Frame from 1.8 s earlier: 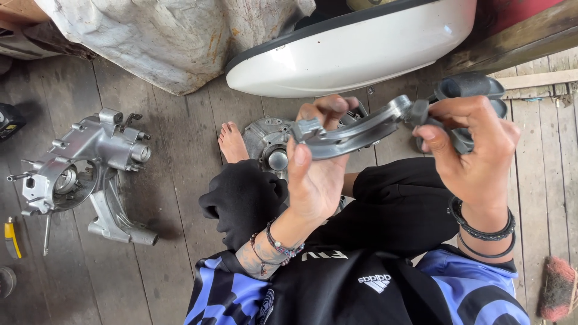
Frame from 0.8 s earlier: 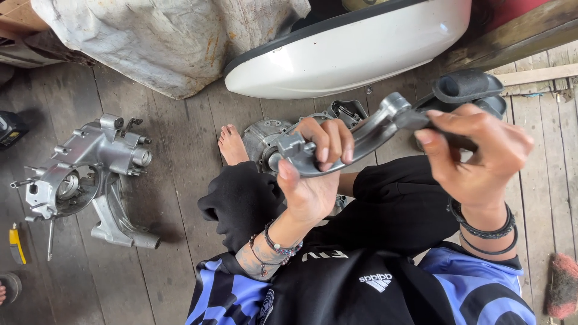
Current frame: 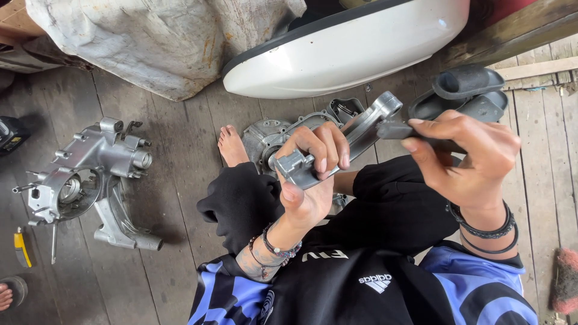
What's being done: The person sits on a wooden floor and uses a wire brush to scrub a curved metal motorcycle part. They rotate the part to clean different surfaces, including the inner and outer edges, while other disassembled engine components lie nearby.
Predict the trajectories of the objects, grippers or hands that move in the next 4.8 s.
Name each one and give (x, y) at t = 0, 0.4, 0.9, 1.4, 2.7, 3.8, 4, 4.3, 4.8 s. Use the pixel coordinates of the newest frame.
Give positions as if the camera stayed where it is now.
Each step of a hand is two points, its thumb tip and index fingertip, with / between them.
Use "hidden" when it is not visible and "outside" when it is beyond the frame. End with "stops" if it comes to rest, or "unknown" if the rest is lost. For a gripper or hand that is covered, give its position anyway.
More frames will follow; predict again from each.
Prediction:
curved silver brake shoe: (341, 150) (344, 155) (344, 156) (342, 160) (344, 154) (339, 157) (336, 157) (340, 161) (321, 159)
black-handled wire brush: (435, 140) (448, 142) (449, 142) (467, 136) (438, 142) (445, 138) (440, 141) (456, 137) (439, 143)
left hand: (289, 192)/(321, 172) (285, 193)/(320, 174) (286, 193)/(321, 174) (276, 185)/(315, 171) (291, 196)/(322, 177) (282, 201)/(317, 178) (280, 197)/(314, 175) (274, 187)/(314, 172) (254, 146)/(293, 139)
right hand: (411, 133)/(424, 129) (416, 138)/(430, 130) (418, 138)/(433, 130) (439, 131)/(457, 123) (413, 134)/(428, 127) (419, 131)/(433, 123) (414, 134)/(429, 126) (428, 131)/(443, 122) (415, 145)/(423, 133)

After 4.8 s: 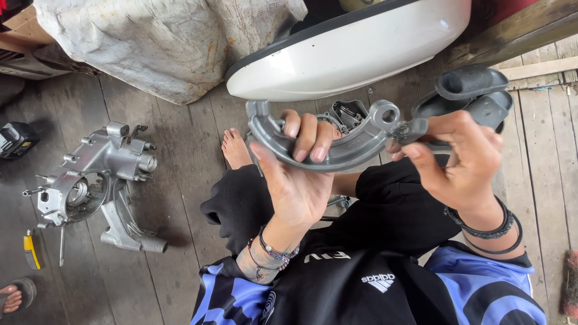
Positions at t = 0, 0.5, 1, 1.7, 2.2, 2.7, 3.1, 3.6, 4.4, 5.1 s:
curved silver brake shoe: (321, 159) (321, 159) (327, 167) (330, 170) (322, 159) (323, 159) (339, 178) (342, 168) (334, 180) (335, 176)
black-handled wire brush: (438, 143) (442, 152) (436, 174) (436, 180) (446, 157) (441, 153) (444, 146) (450, 121) (463, 117) (460, 120)
left hand: (254, 146)/(293, 139) (258, 140)/(292, 132) (260, 147)/(297, 138) (260, 143)/(298, 139) (259, 136)/(294, 132) (267, 142)/(293, 135) (312, 152)/(312, 160) (292, 182)/(318, 176) (342, 233)/(337, 205) (336, 235)/(333, 204)
right hand: (414, 145)/(422, 133) (399, 158)/(420, 148) (407, 157)/(418, 153) (416, 163)/(420, 158) (419, 158)/(432, 144) (419, 152)/(428, 136) (421, 146)/(424, 129) (414, 141)/(415, 129) (388, 157)/(407, 135) (387, 160)/(406, 139)

